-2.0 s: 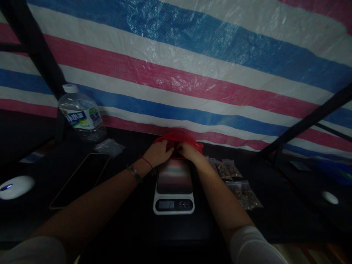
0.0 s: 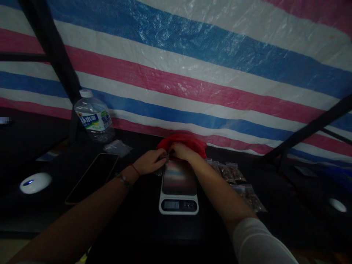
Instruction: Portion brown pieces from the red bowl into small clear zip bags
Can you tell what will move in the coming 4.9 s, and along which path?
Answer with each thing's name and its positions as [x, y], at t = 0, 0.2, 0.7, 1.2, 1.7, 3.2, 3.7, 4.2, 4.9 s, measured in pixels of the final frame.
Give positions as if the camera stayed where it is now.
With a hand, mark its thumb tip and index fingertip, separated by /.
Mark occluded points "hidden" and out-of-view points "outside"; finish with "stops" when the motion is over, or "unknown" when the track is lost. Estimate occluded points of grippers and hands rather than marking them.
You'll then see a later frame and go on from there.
right hand: [171, 155]/[168, 156] [170, 156]/[166, 155] [171, 153]/[168, 155] [169, 153]/[165, 153] [171, 150]/[165, 153] [180, 151]/[176, 148] [176, 151]/[174, 148] unknown

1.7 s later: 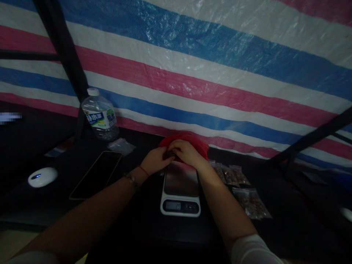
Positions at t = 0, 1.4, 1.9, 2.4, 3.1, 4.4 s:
right hand: [174, 150]/[168, 153] [183, 151]/[179, 148] [178, 151]/[177, 149] unknown

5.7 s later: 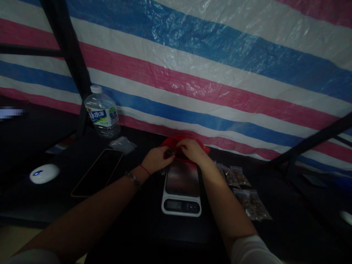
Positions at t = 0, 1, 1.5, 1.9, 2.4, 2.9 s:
right hand: [181, 147]/[174, 148] [172, 156]/[170, 156] [172, 154]/[171, 156] [175, 147]/[171, 146] [173, 150]/[167, 151] [172, 153]/[170, 155]

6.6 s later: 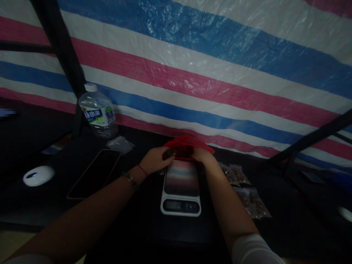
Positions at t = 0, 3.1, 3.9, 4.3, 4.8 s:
right hand: [189, 155]/[187, 143] [191, 152]/[188, 146] [176, 152]/[170, 151] [177, 151]/[172, 151] [184, 150]/[178, 152]

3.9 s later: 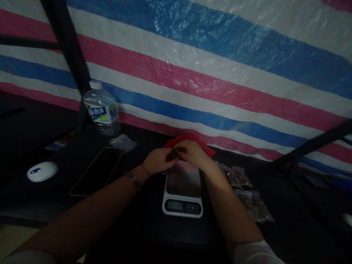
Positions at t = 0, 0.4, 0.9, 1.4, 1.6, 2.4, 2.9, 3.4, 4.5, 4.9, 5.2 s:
small clear plastic cup: [172, 155] [173, 155] [173, 153] [169, 149] [170, 150] [173, 156] [174, 159] [173, 158] [176, 164] [181, 166] [181, 166]
left hand: [177, 160]/[174, 157] [177, 160]/[174, 156] [175, 158]/[174, 151] [173, 153]/[172, 148] [173, 154]/[172, 148] [175, 161]/[175, 156] [177, 164]/[176, 160] [178, 163]/[178, 158] [180, 170]/[182, 159] unknown
right hand: [179, 152]/[173, 151] [180, 151]/[175, 151] [186, 150]/[180, 152] [178, 151]/[174, 150] [174, 151]/[173, 150] [182, 150]/[179, 150] [183, 156]/[179, 157] [183, 157]/[178, 158] [190, 155]/[184, 156] [198, 151]/[189, 152] [196, 154]/[188, 155]

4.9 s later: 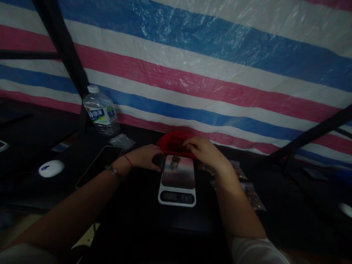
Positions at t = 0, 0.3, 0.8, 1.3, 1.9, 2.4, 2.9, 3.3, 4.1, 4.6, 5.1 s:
small clear plastic cup: [175, 161] [175, 161] [175, 161] [178, 159] [177, 148] [175, 148] [178, 152] [180, 160] [178, 162] stops
small clear zip bag: hidden [158, 163] [158, 141] [158, 145] [164, 151] [166, 151] [164, 152] [164, 152] [164, 153] [163, 153] [173, 147]
right hand: [189, 146]/[181, 148] [187, 149]/[180, 151] [190, 152]/[183, 153] [178, 168]/[173, 158] [174, 153]/[173, 144] [173, 152]/[171, 145] [179, 157]/[172, 147] [181, 164]/[175, 154] [165, 160]/[162, 160] [167, 152]/[166, 152] [180, 144]/[175, 145]

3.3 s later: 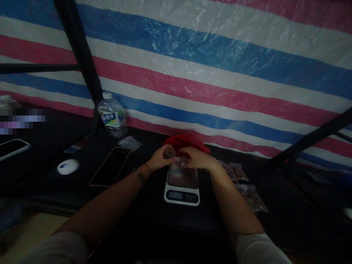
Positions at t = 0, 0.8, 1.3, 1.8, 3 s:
small clear zip bag: [169, 153] [170, 154] [170, 154] [178, 149] [192, 142]
left hand: [176, 160]/[174, 153] [177, 167]/[177, 153] [178, 162]/[175, 146] [176, 155]/[175, 138] [190, 134]/[186, 135]
right hand: [185, 165]/[179, 155] [170, 161]/[167, 160] [173, 153]/[172, 153] [185, 146]/[181, 147] [201, 137]/[201, 139]

